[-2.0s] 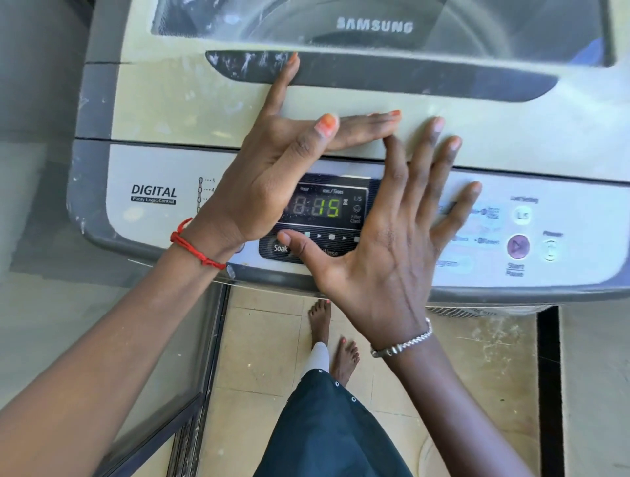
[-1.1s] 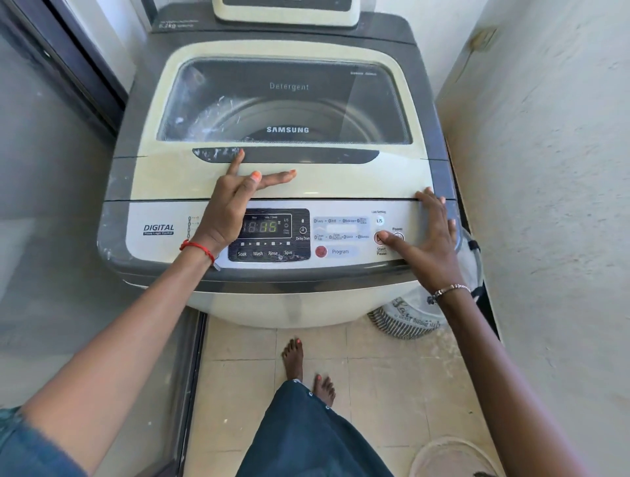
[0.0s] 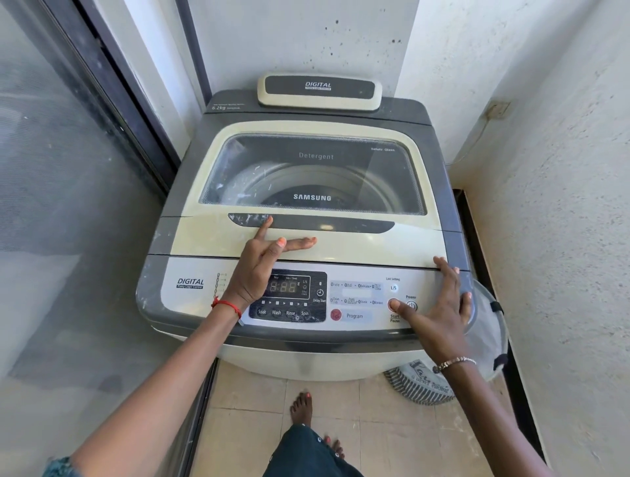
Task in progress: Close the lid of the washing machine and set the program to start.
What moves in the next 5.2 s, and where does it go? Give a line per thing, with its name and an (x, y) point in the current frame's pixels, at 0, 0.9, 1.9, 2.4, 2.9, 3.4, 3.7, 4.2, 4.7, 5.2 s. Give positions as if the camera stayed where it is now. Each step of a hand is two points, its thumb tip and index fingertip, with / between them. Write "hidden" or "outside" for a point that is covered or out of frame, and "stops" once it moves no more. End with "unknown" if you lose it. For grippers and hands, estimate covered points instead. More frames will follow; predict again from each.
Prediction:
left hand: (284, 237)/(310, 239) (294, 243)/(316, 242) (296, 247)/(318, 238) (301, 249)/(317, 220) (275, 205)/(268, 167) (263, 192)/(238, 159) (263, 191)/(247, 166) (264, 192)/(250, 173) (264, 193)/(251, 176) (263, 194)/(252, 178)
right hand: (391, 298)/(434, 253) (390, 308)/(430, 256) (391, 302)/(427, 257) (387, 293)/(431, 254) (359, 214)/(390, 177) (371, 200)/(400, 180) (373, 200)/(399, 183) (375, 201)/(398, 188) stops

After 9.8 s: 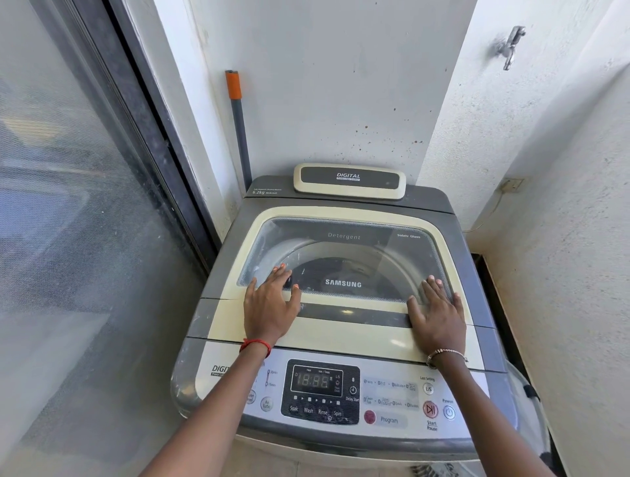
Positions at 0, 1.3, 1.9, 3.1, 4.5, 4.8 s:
left hand: (296, 286)/(290, 271) (295, 285)/(291, 272) (296, 286)/(290, 270) (296, 286)/(289, 267) (294, 290)/(282, 254) (290, 290)/(279, 249)

